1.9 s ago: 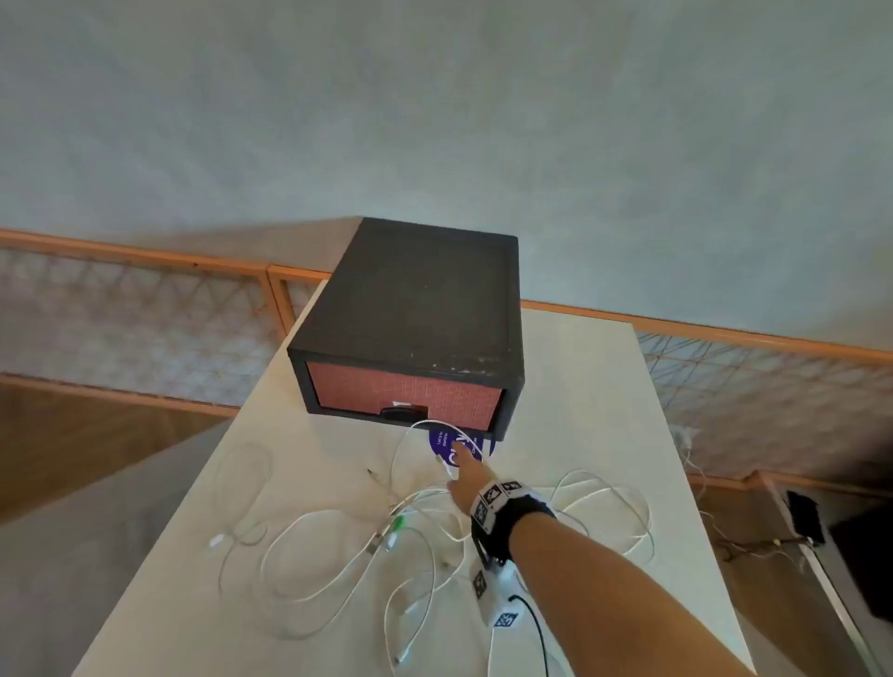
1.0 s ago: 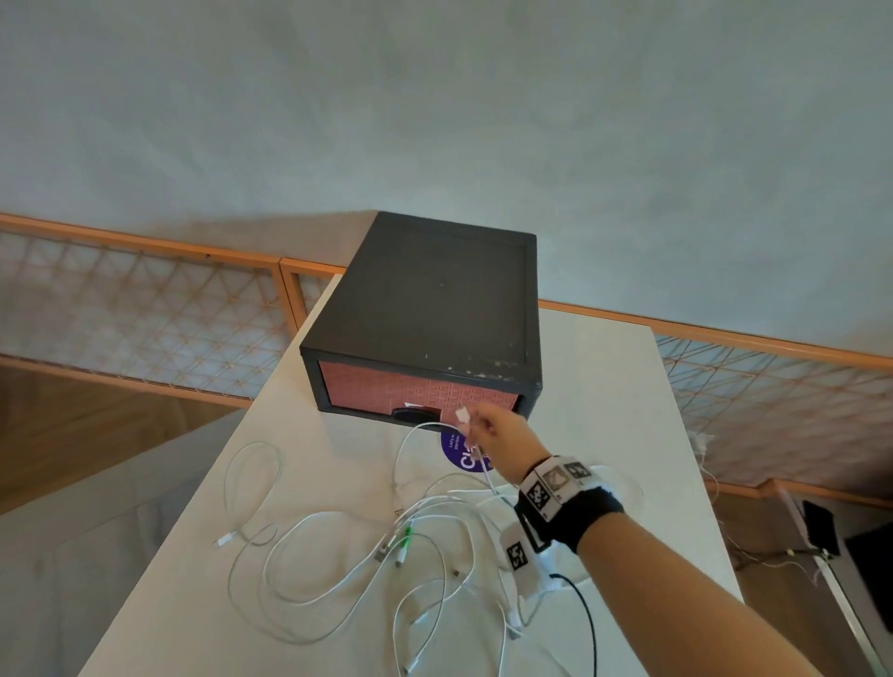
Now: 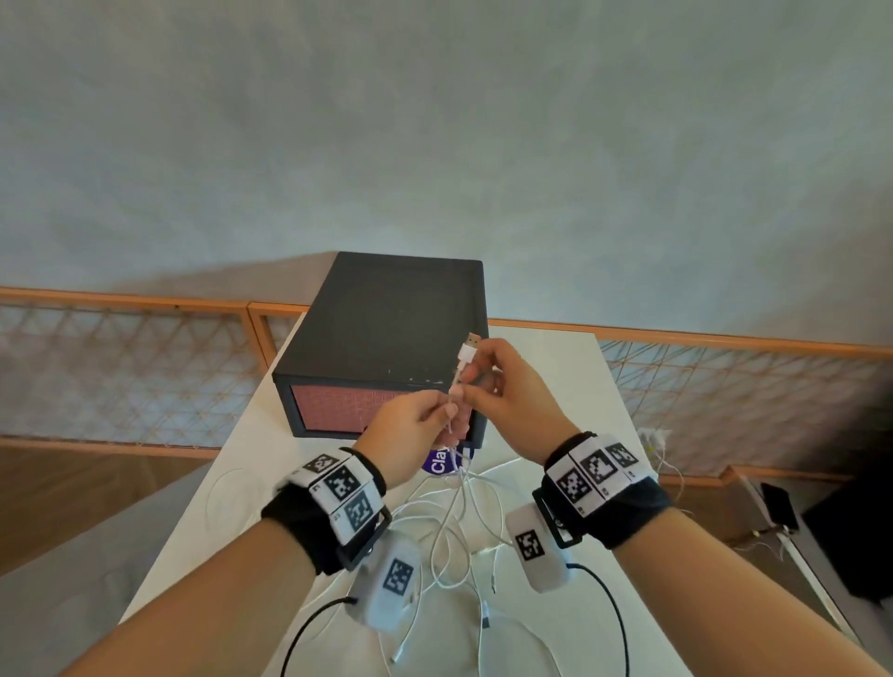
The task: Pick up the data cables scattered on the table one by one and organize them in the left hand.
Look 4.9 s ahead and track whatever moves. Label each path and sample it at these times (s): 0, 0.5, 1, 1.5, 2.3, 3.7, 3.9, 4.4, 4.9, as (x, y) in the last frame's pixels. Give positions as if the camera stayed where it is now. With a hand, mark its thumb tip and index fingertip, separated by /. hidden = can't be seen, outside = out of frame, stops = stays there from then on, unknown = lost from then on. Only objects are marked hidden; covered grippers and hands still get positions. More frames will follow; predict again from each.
white data cable (growing into a bunch): (455, 419) (431, 420) (411, 424) (366, 477) (407, 476) (260, 589) (257, 584) (259, 589) (288, 566)
white data cable: (391, 437) (391, 437) (391, 437) (391, 437) (391, 437) (391, 437) (391, 437) (403, 447) (411, 457)
left hand: (452, 402)/(465, 419) (374, 338)/(400, 345) (341, 330)/(366, 335) (347, 376)/(353, 391) (321, 376)/(326, 390) (273, 461)/(295, 444) (273, 458)/(294, 433) (283, 447)/(305, 442) (298, 424)/(321, 429)
right hand: (455, 388)/(463, 365) (489, 486)/(488, 485) (416, 546)/(409, 511) (483, 416)/(469, 426) (508, 332)/(505, 329) (407, 531)/(366, 508) (386, 512)/(369, 503) (391, 503)/(377, 499) (392, 384)/(386, 386)

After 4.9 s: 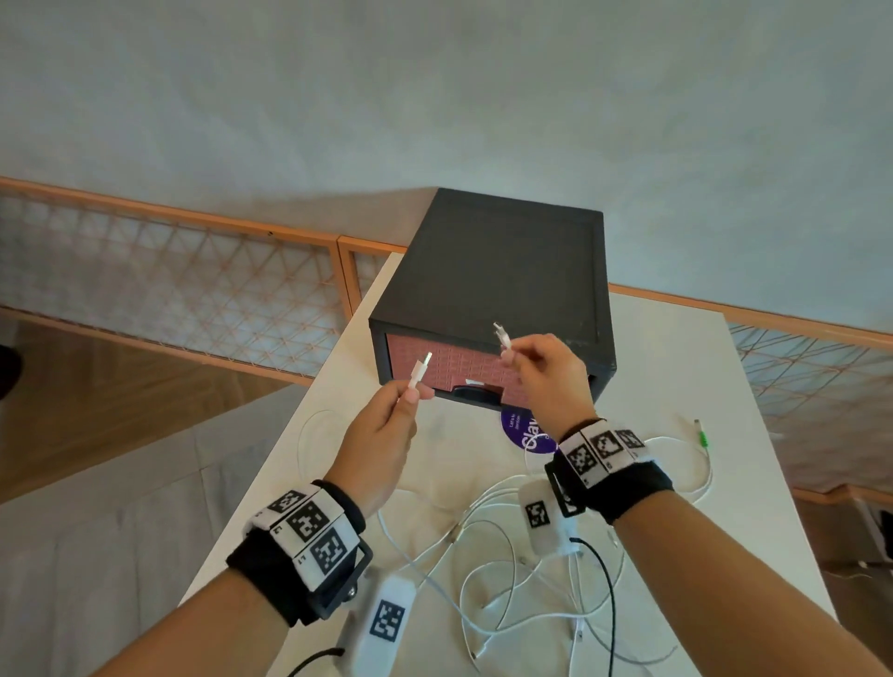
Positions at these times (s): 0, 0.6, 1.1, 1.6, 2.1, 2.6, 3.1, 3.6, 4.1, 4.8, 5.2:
white data cable (growing into a bunch): (393, 544) (435, 520) (431, 503) (396, 504) (399, 494) (405, 505) (379, 501) (375, 502) (374, 510) (381, 536) (413, 527)
white data cable: (525, 440) (472, 454) (448, 462) (512, 434) (535, 335) (534, 347) (540, 318) (553, 442) (599, 474) (602, 555) hidden
left hand: (410, 387)/(434, 396) (489, 377)/(509, 391) (457, 347)/(481, 375) (404, 305)/(387, 366) (465, 344)/(432, 371) (478, 333)/(484, 364) (417, 321)/(435, 346) (409, 330)/(436, 327) (395, 328)/(413, 366) (407, 351)/(424, 385) (399, 349)/(379, 407)
right hand: (510, 353)/(502, 354) (482, 411)/(485, 380) (448, 486)/(456, 505) (570, 450)/(579, 460) (591, 336)/(604, 332) (566, 362)/(563, 365) (638, 414)/(614, 407) (688, 490)/(659, 466) (692, 482)/(692, 444) (651, 524)/(645, 514) (540, 632)/(541, 635)

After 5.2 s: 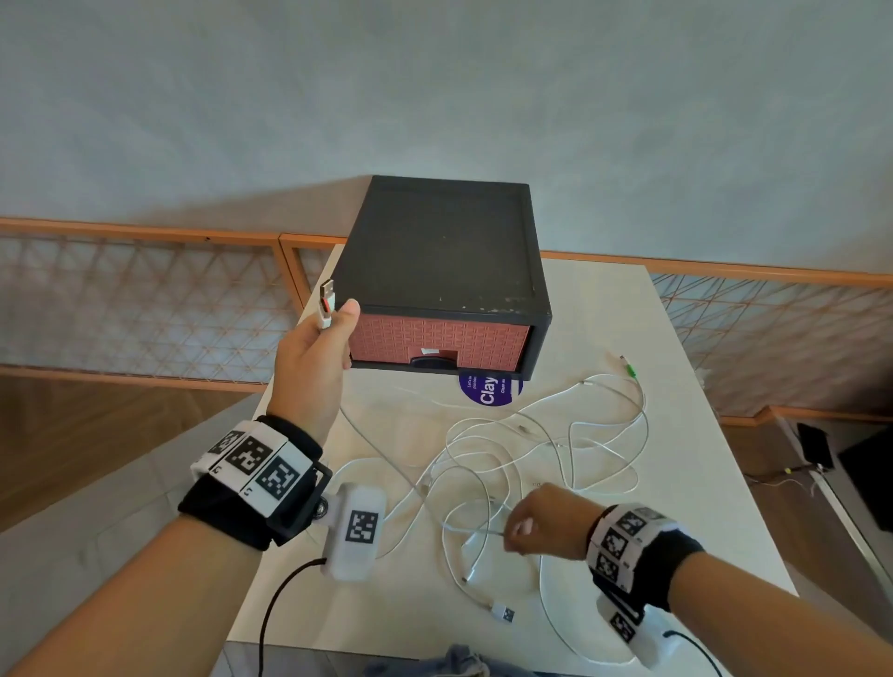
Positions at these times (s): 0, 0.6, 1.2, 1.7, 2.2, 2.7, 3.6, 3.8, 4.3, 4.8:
white data cable (growing into a bunch): (380, 452) (366, 503) (383, 484) (369, 382) (398, 445) (412, 439) (404, 400) (370, 391) (377, 413) (433, 425)
white data cable: (444, 537) (458, 538) (488, 451) (476, 369) (422, 407) (416, 462) (424, 416) (448, 367) (500, 365) (511, 390)
left hand: (347, 301)/(335, 353) (385, 363)/(364, 404) (408, 353)/(390, 381) (376, 289)/(393, 330) (424, 308)/(458, 338) (443, 308)/(459, 345) (397, 289)/(415, 325) (360, 269)/(381, 303) (360, 268)/(383, 303) (462, 310)/(460, 342)
right hand: (509, 543)/(511, 548) (496, 581)/(498, 579) (471, 381)/(476, 379) (509, 234)/(509, 217) (445, 291)/(440, 282) (443, 285)/(448, 270) (442, 396)/(447, 400) (506, 372)/(511, 386) (571, 305)/(552, 316) (491, 286)/(483, 306)

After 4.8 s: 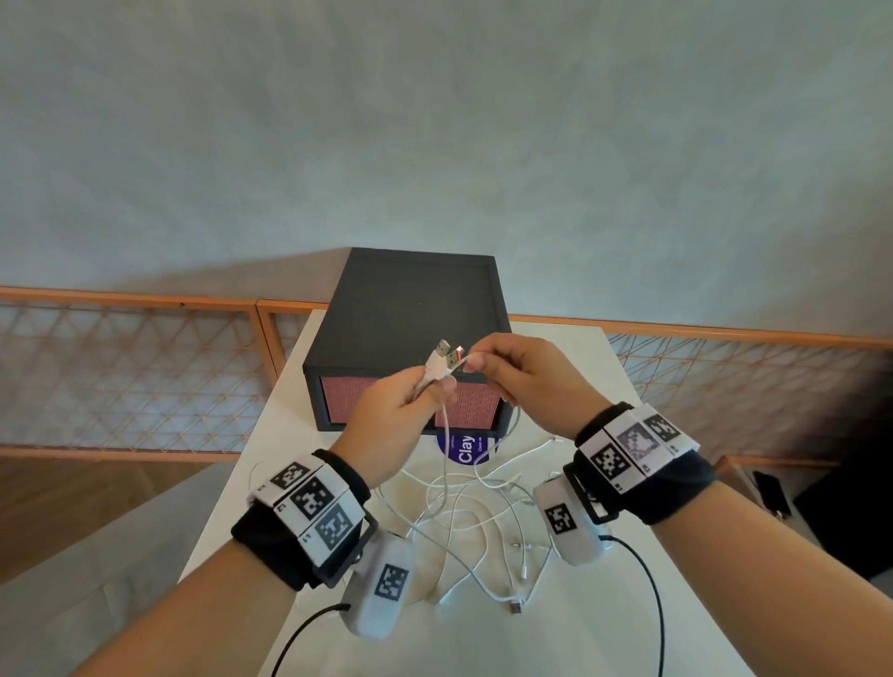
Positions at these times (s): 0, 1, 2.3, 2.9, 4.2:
white data cable (growing into a bunch): (426, 482) (372, 478) (437, 411) (458, 417) (412, 500)
left hand: (449, 374)/(448, 403) (354, 351)/(364, 376) (345, 347)/(348, 383) (361, 358)/(363, 398) (367, 425)/(368, 448)
right hand: (474, 352)/(467, 369) (542, 415)/(533, 379) (549, 398)/(580, 402) (590, 356)/(588, 347) (534, 595)/(507, 582)

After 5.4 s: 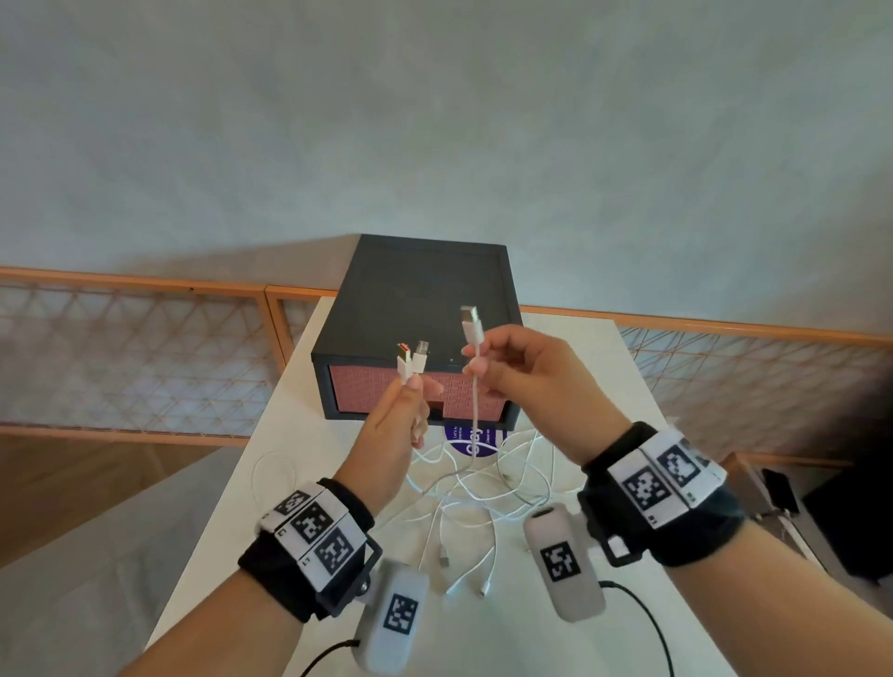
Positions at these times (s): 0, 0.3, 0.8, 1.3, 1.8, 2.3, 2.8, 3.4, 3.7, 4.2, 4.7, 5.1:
white data cable (growing into a bunch): (435, 475) (449, 468) (445, 464) (425, 445) (406, 448) (416, 464) (434, 489) (427, 439) (425, 463) (425, 473) (425, 485) (429, 496)
white data cable: (474, 419) (462, 469) (464, 481) (459, 425) (473, 407) (509, 384) (495, 479) (462, 353) (483, 304) hidden hidden hidden
left hand: (413, 375)/(444, 395) (436, 372)/(463, 394) (430, 372)/(455, 404) (388, 346)/(410, 375) (329, 337)/(352, 366) (351, 344)/(372, 369) (459, 398)/(416, 393) (351, 349)/(359, 363) (368, 360)/(374, 377) (372, 378)/(357, 393) (362, 377)/(346, 390) (384, 419)/(372, 429)
right hand: (470, 366)/(469, 360) (445, 393)/(453, 387) (442, 431)/(453, 421) (478, 423)/(485, 442) (552, 393)/(548, 418) (571, 298)/(547, 267) (497, 409)/(495, 409) (576, 394)/(565, 416) (600, 314)/(590, 323) (592, 417)/(586, 377) (502, 532)/(502, 540) (463, 550)/(432, 538)

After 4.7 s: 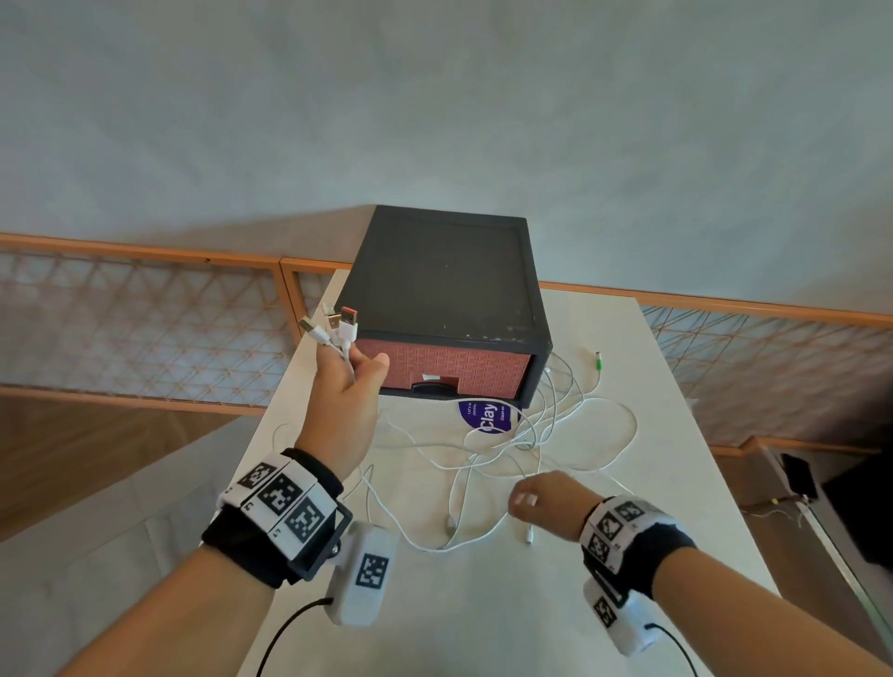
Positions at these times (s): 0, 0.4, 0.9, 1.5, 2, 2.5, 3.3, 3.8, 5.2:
white data cable (growing into a bunch): (440, 461) (444, 472) (440, 479) (426, 475) (459, 472) (468, 453) (471, 452) (439, 434) (430, 446)
white data cable: (453, 489) (453, 489) (470, 490) (475, 533) (497, 408) (494, 446) (500, 444) (479, 397) (550, 359)
left hand: (377, 350)/(361, 362) (399, 393)/(387, 403) (391, 413)/(376, 422) (391, 398)/(383, 419) (437, 354)/(452, 369) (470, 352)/(488, 378) (471, 360)/(485, 387) (441, 330)/(465, 359) (371, 316)/(396, 339)
right hand: (515, 508)/(516, 516) (475, 524)/(444, 511) (455, 526)/(454, 513) (468, 501)/(465, 499) (501, 333)/(507, 334) (468, 347)/(470, 347) (464, 343)/(460, 333) (465, 434)/(460, 445) (625, 296)/(617, 282)

